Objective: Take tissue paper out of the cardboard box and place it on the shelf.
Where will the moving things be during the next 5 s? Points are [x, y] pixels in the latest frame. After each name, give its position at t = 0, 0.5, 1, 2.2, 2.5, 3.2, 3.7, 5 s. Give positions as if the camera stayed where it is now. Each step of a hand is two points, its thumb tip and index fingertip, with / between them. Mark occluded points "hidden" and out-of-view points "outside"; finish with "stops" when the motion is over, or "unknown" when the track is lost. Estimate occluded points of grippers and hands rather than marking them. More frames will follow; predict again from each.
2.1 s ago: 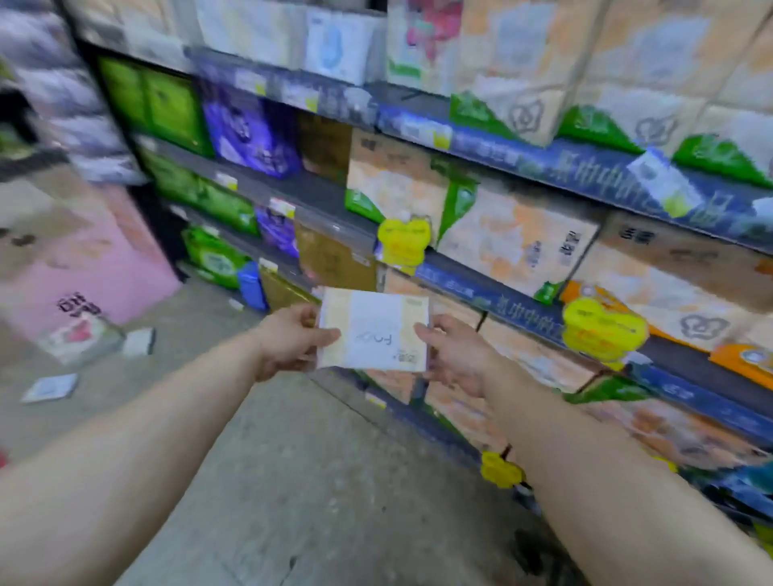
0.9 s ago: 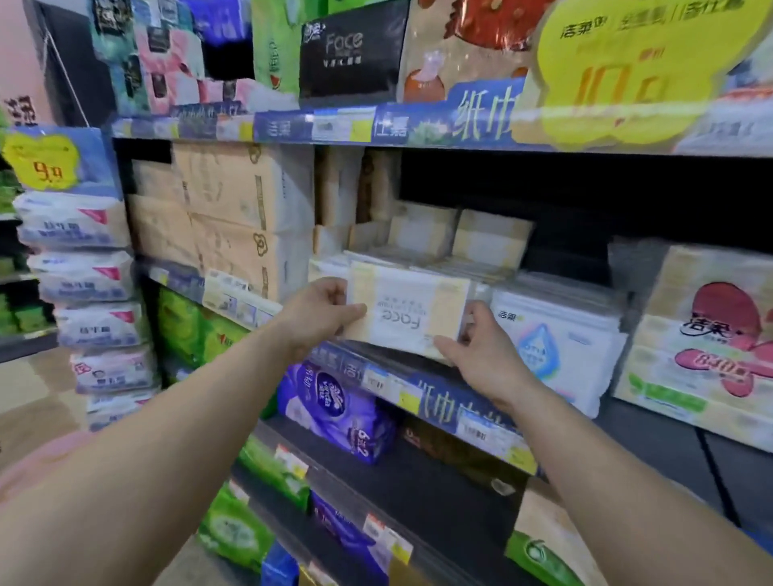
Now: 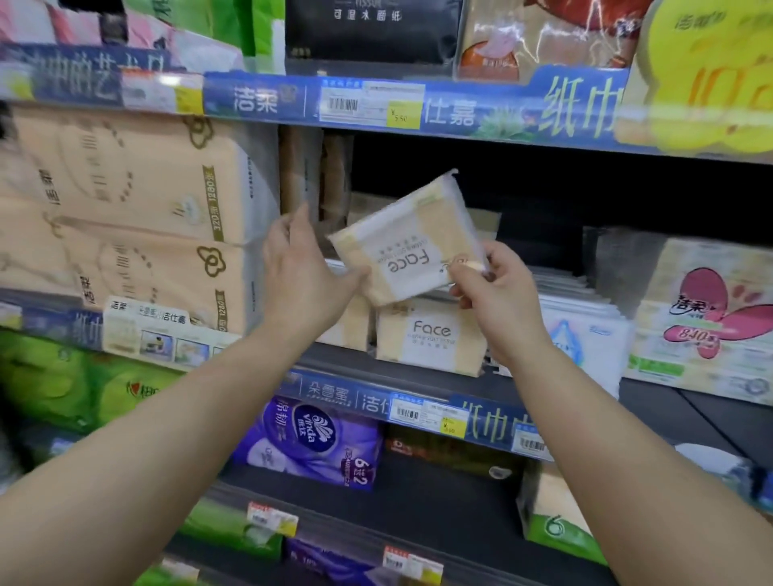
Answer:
small beige and white Face tissue pack: [408, 244] [352, 310] [319, 316] hidden hidden hidden hidden hidden
left hand: [363, 265]/[302, 200] [314, 311]/[307, 295] [312, 337]/[300, 311] unknown
right hand: [455, 266]/[456, 248] [387, 305]/[400, 266] [350, 366]/[359, 325] unknown

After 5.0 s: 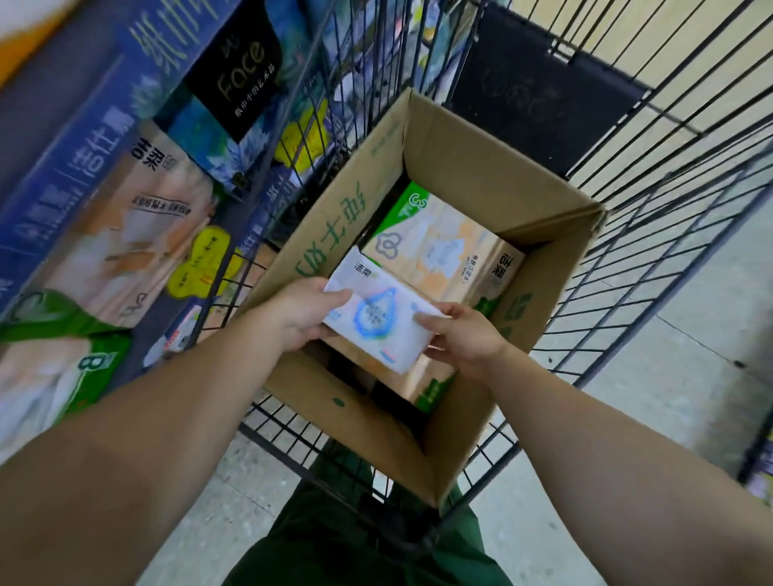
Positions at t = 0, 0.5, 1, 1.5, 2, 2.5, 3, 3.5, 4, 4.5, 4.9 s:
small white tissue pack with blue droplet: [379, 311] [360, 256] hidden hidden hidden hidden hidden hidden hidden hidden hidden
left hand: [350, 293]/[356, 295] [317, 249]/[316, 238] outside unknown
right hand: [414, 318]/[424, 313] [421, 266]/[421, 255] outside unknown

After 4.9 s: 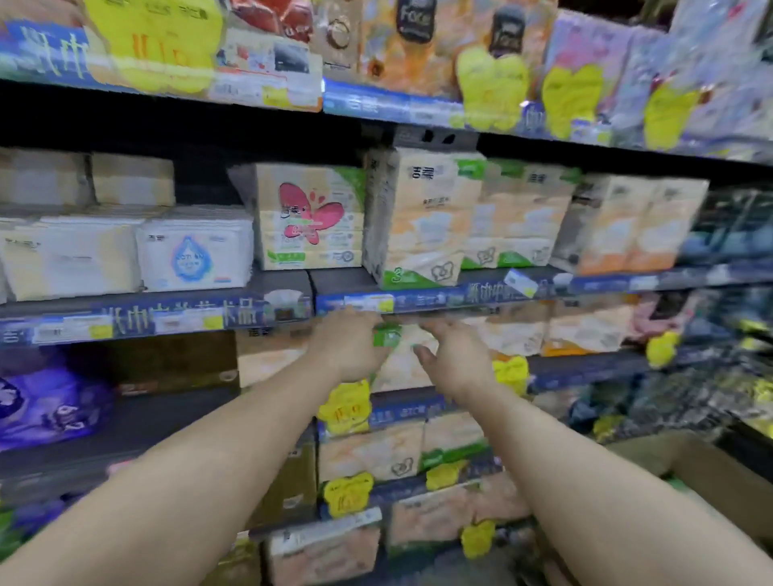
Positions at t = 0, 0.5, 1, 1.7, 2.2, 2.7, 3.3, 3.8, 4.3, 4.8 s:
peach and green tissue three-pack: [673, 547] [673, 547] [673, 547] [673, 547] [673, 547] [673, 551] [668, 550] [700, 496] [714, 444] [613, 433]
left hand: [392, 345]/[378, 322] [748, 460]/[721, 422] [751, 429]/[730, 406] [684, 457]/[653, 444] [688, 525]/[648, 509] [690, 559]/[657, 551] [686, 554]/[662, 551] [727, 503]/[706, 498] [749, 467]/[713, 442] [650, 485]/[585, 428]
right hand: [417, 343]/[422, 320] outside outside [721, 472]/[716, 459] [704, 531]/[691, 519] [704, 556]/[696, 550] [695, 552]/[683, 545] [725, 495]/[708, 485] [750, 456]/[732, 433] [672, 452]/[645, 412]

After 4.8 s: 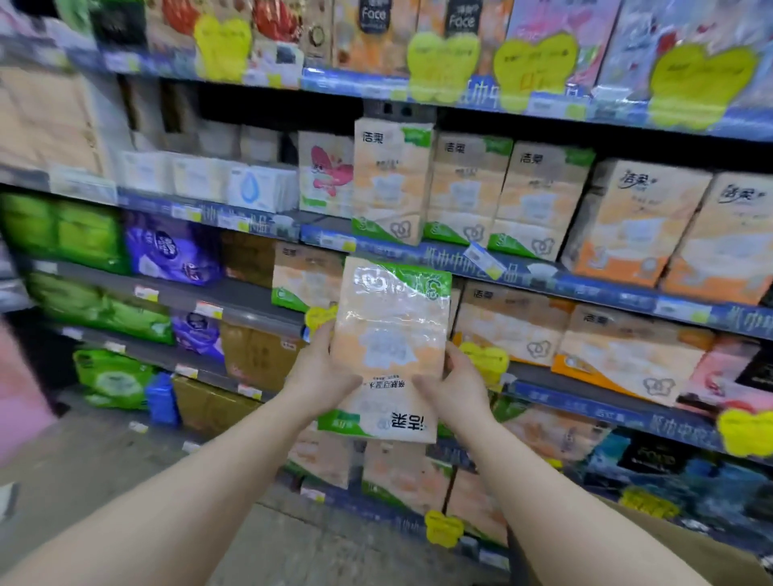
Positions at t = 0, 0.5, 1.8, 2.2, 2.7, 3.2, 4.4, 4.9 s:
peach and green tissue three-pack: [389, 349] [401, 271] [495, 189] [497, 192] [507, 187] [494, 211] [513, 182] [495, 182]
left hand: [361, 374]/[339, 318] [378, 291]/[371, 251] [469, 213]/[464, 179] [478, 210]/[465, 174] [494, 214]/[478, 193] [477, 212]/[436, 213] [493, 182]/[476, 155] [464, 192]/[449, 173]
right hand: [418, 376]/[426, 345] [428, 288]/[432, 268] [512, 224]/[535, 197] [500, 245]/[512, 232] [541, 223]/[564, 195] [543, 210]/[551, 188] [549, 208]/[583, 188] [512, 197]/[538, 171]

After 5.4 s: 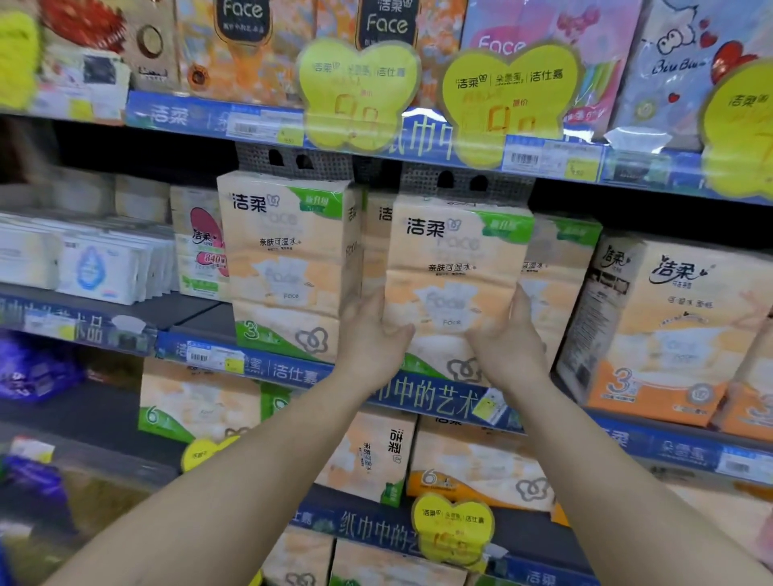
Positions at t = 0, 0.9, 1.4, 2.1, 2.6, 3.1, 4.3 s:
peach and green tissue three-pack: [449, 290] [409, 279] [393, 279] stops
left hand: [410, 321]/[392, 284] [347, 346]/[339, 317] [559, 524]/[547, 454] outside outside outside outside
right hand: [475, 327]/[517, 280] [434, 347]/[472, 312] [604, 543]/[621, 486] outside outside outside outside

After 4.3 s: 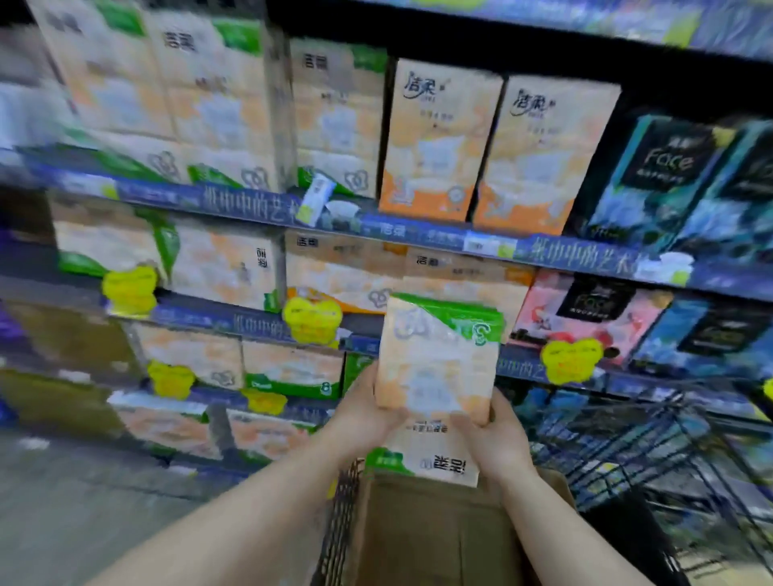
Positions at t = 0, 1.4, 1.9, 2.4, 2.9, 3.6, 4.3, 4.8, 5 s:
peach and green tissue three-pack: [432, 389] [335, 126] [336, 130] [317, 104] [317, 120] [311, 137] [340, 141] [356, 124] [344, 126]
left hand: [408, 408]/[389, 361] [286, 147]/[267, 95] [309, 108]/outside [263, 74]/outside [294, 170]/[259, 178] [288, 180]/[261, 205] [291, 168]/[261, 132] [306, 155]/[285, 117] [301, 145]/[277, 115]
right hand: [454, 413]/[469, 383] [352, 160]/[378, 116] [355, 168]/[385, 133] [343, 168]/[376, 163] [322, 72]/[342, 5] [283, 92]/[270, 28] [329, 160]/[353, 135] [345, 141]/[372, 121] [353, 134]/[375, 106]

